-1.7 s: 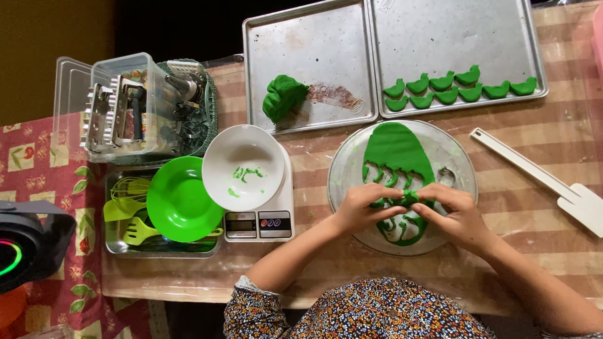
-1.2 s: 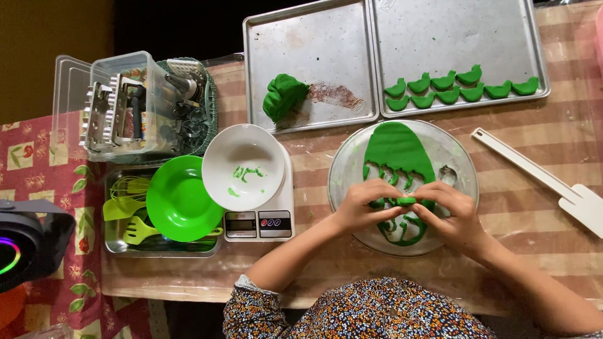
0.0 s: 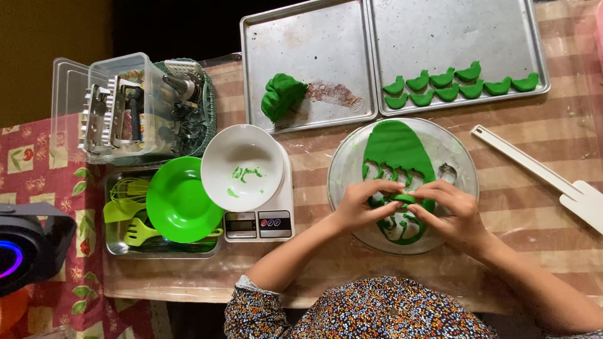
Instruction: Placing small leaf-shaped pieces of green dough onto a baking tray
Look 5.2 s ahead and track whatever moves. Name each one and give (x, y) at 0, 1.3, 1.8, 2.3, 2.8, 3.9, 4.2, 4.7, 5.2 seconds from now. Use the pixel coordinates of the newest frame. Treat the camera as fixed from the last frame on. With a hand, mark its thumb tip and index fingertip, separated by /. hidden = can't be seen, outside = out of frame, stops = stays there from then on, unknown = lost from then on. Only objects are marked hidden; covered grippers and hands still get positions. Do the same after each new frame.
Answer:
right hand: (411, 204)/(411, 195) (414, 201)/(413, 189) (407, 211)/(404, 198) (413, 206)/(413, 200) (416, 208)/(419, 201) (420, 206)/(422, 201) (408, 216)/(411, 199) (409, 213)/(406, 206) (414, 208)/(413, 204)

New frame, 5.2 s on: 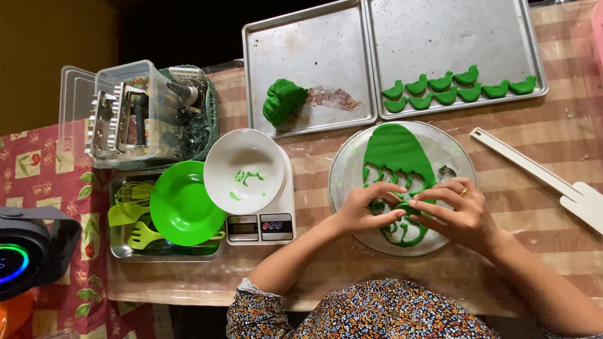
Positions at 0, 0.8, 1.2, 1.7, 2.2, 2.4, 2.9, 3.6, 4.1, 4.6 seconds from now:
right hand: (414, 209)/(413, 205) (416, 208)/(423, 196) (408, 216)/(411, 204) (413, 207)/(413, 200) (416, 204)/(416, 198) (413, 210)/(417, 196) (416, 209)/(415, 201) (417, 206)/(416, 200) (414, 208)/(414, 201) (417, 207)/(419, 192)

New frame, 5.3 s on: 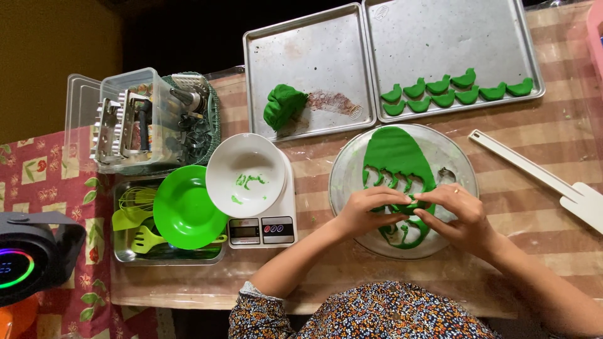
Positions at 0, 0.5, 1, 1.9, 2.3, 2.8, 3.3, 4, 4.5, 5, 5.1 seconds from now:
right hand: (417, 210)/(416, 196) (413, 220)/(414, 198) (412, 219)/(414, 198) (417, 210)/(417, 199) (417, 211)/(418, 203) (421, 215)/(427, 202) (441, 206)/(447, 204) (431, 209)/(437, 194) (415, 214)/(419, 200) stops

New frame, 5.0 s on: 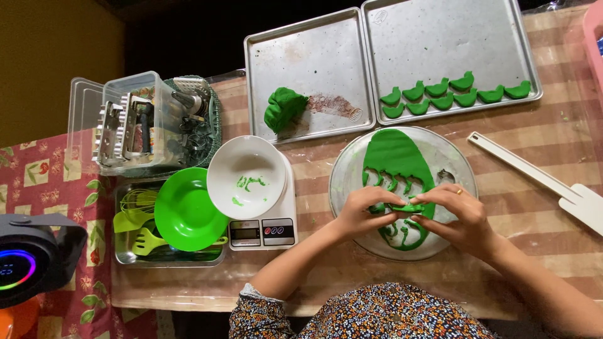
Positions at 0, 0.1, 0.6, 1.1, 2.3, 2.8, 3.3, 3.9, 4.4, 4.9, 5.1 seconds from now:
right hand: (414, 219)/(419, 200) (415, 216)/(416, 199) (415, 216)/(418, 199) (415, 218)/(414, 205) stops

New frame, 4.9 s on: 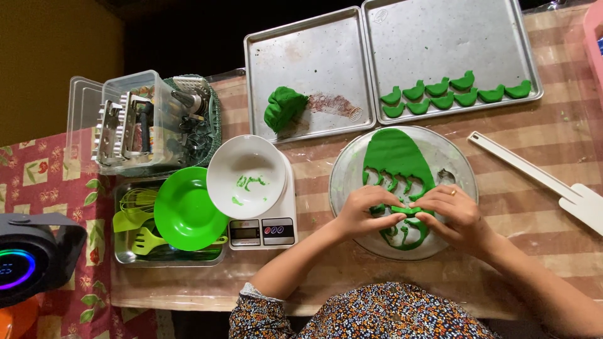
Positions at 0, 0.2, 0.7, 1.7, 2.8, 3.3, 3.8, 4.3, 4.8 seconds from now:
small green bird-shaped dough piece: (407, 210) (407, 210) (408, 203) (481, 79) (485, 77) (486, 77) (484, 77) (479, 78) (479, 78)
small metal cookie cutter: (445, 178) (445, 178) (445, 178) (445, 178) (445, 178) (445, 178) (445, 178) (445, 178) (437, 190)
left hand: (404, 215)/(405, 206) (404, 214)/(405, 206) (399, 212)/(395, 186) (390, 200)/(391, 188) (387, 198)/(390, 192) (387, 198)/(391, 192) (386, 198)/(389, 192) (362, 179)/(369, 169) (377, 185)/(381, 173)
right hand: (417, 214)/(413, 207) (420, 213)/(414, 207) (418, 210)/(417, 196) (493, 71)/(493, 69) (479, 85)/(482, 77) (479, 86)/(482, 77) (482, 85)/(481, 76) (438, 187)/(436, 160) (435, 199)/(429, 174)

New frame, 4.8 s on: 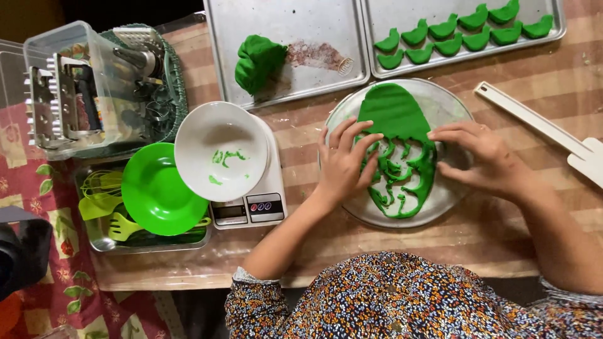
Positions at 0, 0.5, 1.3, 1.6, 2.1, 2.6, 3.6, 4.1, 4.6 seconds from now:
small metal cookie cutter: (438, 155) (432, 165) (430, 171) stops
left hand: (374, 153)/(378, 140) (394, 169)/(394, 161) (396, 172)/(395, 167) (396, 172)/(395, 167) (397, 172)/(396, 168) (411, 169)/(413, 156) (413, 180)/(412, 167) (409, 176)/(413, 167) (409, 176)/(415, 166)
right hand: (438, 165)/(433, 138) (432, 179)/(425, 154) (435, 184)/(428, 160) (437, 183)/(427, 162) (443, 176)/(432, 160) (423, 183)/(427, 167) (427, 177)/(436, 163) stops

